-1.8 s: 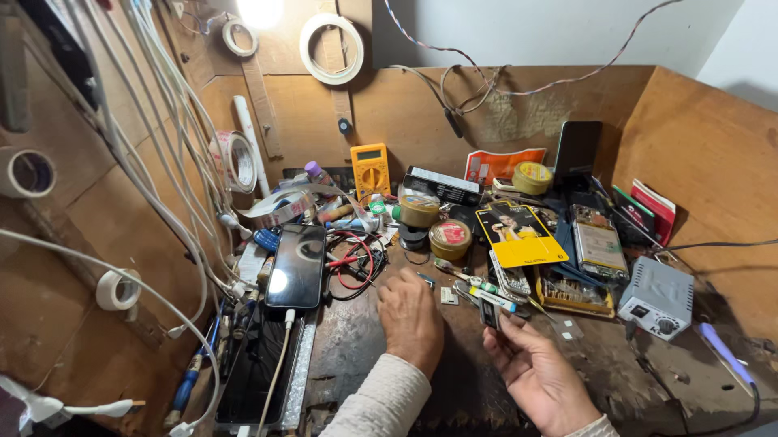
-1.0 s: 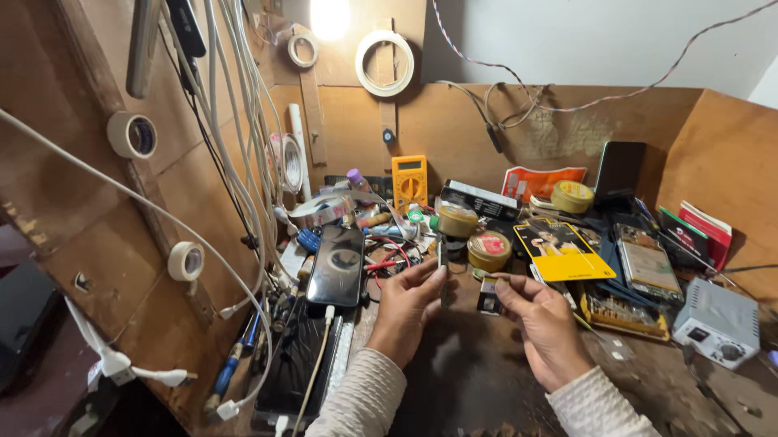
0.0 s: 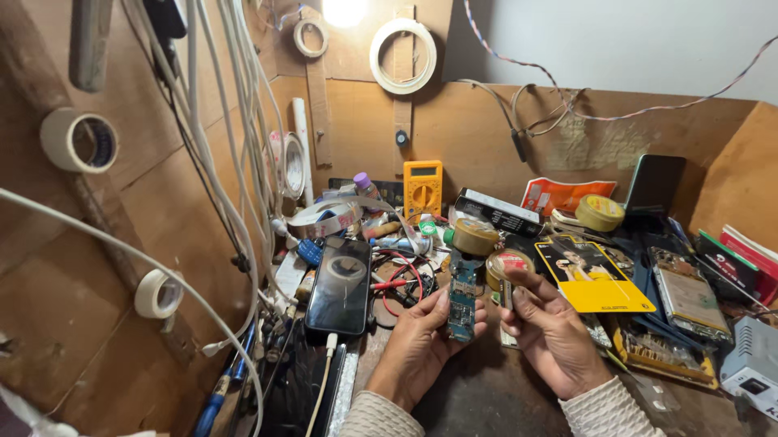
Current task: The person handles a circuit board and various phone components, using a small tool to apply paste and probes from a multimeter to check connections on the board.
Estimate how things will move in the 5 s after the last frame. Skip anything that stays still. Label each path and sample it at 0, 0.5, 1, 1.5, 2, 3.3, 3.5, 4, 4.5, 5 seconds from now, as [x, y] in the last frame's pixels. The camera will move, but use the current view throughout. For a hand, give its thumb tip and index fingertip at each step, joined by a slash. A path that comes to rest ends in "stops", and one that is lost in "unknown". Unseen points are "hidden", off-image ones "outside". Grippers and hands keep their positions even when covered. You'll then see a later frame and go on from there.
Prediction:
blue keypad phone circuit board with small screen: [462, 301] [465, 305] [471, 313] [472, 314] [469, 317] [468, 317] [469, 317] [470, 318] [485, 311] [504, 283]
black phone battery with yellow and white label: [507, 295] [498, 305] [483, 311] [480, 312] [472, 309] [471, 311] [471, 313] [473, 313] [479, 301] hidden
left hand: [444, 294]/[465, 287] [446, 297]/[468, 288] [454, 300]/[477, 291] [458, 300]/[479, 292] [452, 299]/[476, 292] [452, 301]/[474, 293] [453, 301]/[475, 294] [455, 302]/[480, 296] [445, 293]/[475, 302] [434, 282]/[451, 278]
right hand: [521, 296]/[507, 275] [508, 297]/[494, 293] [500, 303]/[492, 292] [494, 300]/[488, 292] [482, 308]/[476, 293] [479, 338]/[471, 294] [475, 343]/[471, 294] [474, 340]/[475, 296] [493, 314]/[483, 294] [533, 287]/[512, 279]

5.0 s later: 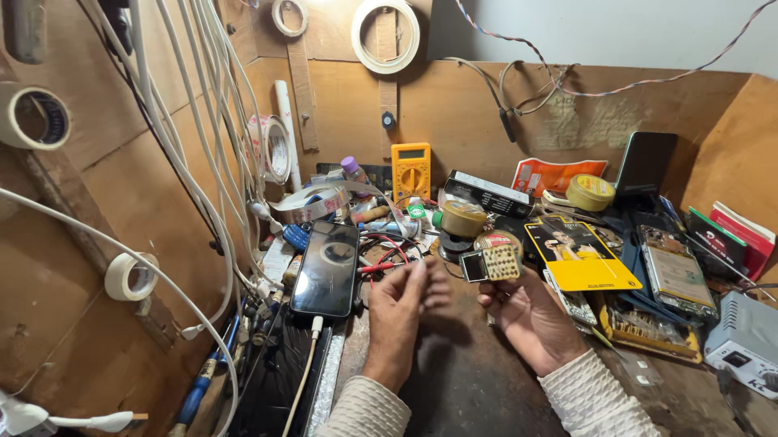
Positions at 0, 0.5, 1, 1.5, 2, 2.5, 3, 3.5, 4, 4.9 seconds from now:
left hand: [420, 265]/[437, 261] [480, 246]/[498, 243] [476, 256]/[488, 243] stops

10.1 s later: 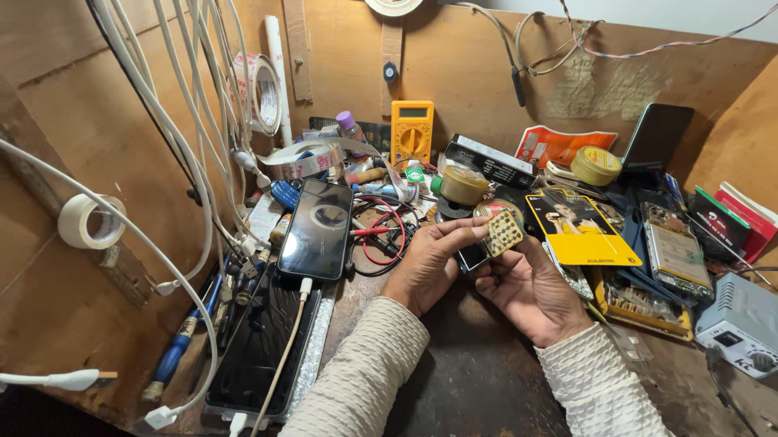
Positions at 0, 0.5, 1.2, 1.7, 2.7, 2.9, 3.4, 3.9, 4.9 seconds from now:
blue keypad phone circuit board with small screen: [491, 240] [492, 241] [491, 240] [493, 238] [456, 270] [456, 270] [457, 267] [458, 263] [472, 240]
black phone battery with yellow and white label: hidden hidden hidden hidden [463, 261] [460, 261] [461, 260] [462, 256] [512, 231]
left hand: [480, 230]/[492, 219] [479, 231]/[492, 220] [478, 231]/[491, 220] [433, 200]/[459, 204] [452, 237]/[465, 264] [446, 240]/[470, 260] [444, 240]/[468, 257] [445, 239]/[468, 253] [458, 248]/[468, 228]
right hand: [525, 235]/[492, 242] [525, 235]/[492, 243] [524, 236]/[492, 243] [530, 233]/[494, 230] [459, 280]/[472, 249] [471, 267]/[468, 244] [471, 270]/[473, 244] [473, 267]/[476, 246] [538, 236]/[530, 231]

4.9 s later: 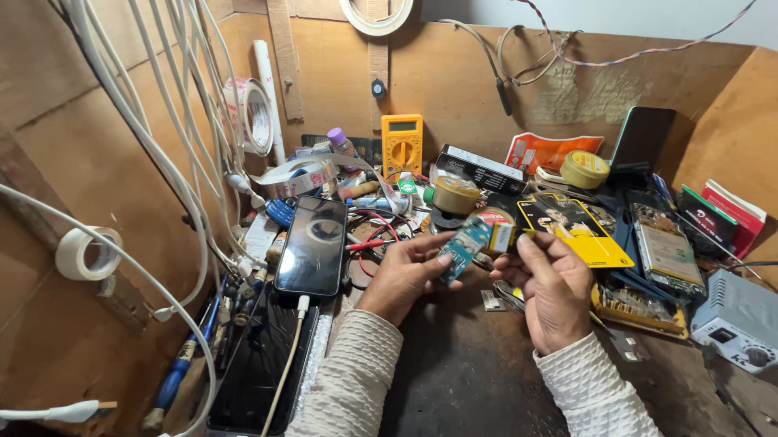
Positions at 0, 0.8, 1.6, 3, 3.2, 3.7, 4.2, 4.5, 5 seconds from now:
blue keypad phone circuit board with small screen: [463, 249] [453, 265] [449, 269] [449, 264] [452, 263] [453, 263] [461, 265] [459, 262] [460, 253]
black phone battery with yellow and white label: [502, 238] [461, 268] [451, 269] [448, 261] [447, 261] [447, 260] [448, 257] [447, 257] [450, 250]
left hand: [450, 258]/[459, 237] [425, 234]/[431, 239] [423, 237]/[427, 243] [432, 234]/[437, 239] [431, 234]/[436, 238] [429, 236]/[438, 237] [432, 235]/[433, 238] [432, 237]/[433, 237] [431, 233]/[435, 229]
right hand: [528, 241]/[520, 237] [467, 275]/[474, 254] [452, 289]/[463, 261] [459, 289]/[464, 258] [458, 290]/[466, 259] [455, 292]/[466, 260] [456, 286]/[465, 253] [456, 284]/[466, 253] [461, 274]/[470, 244]

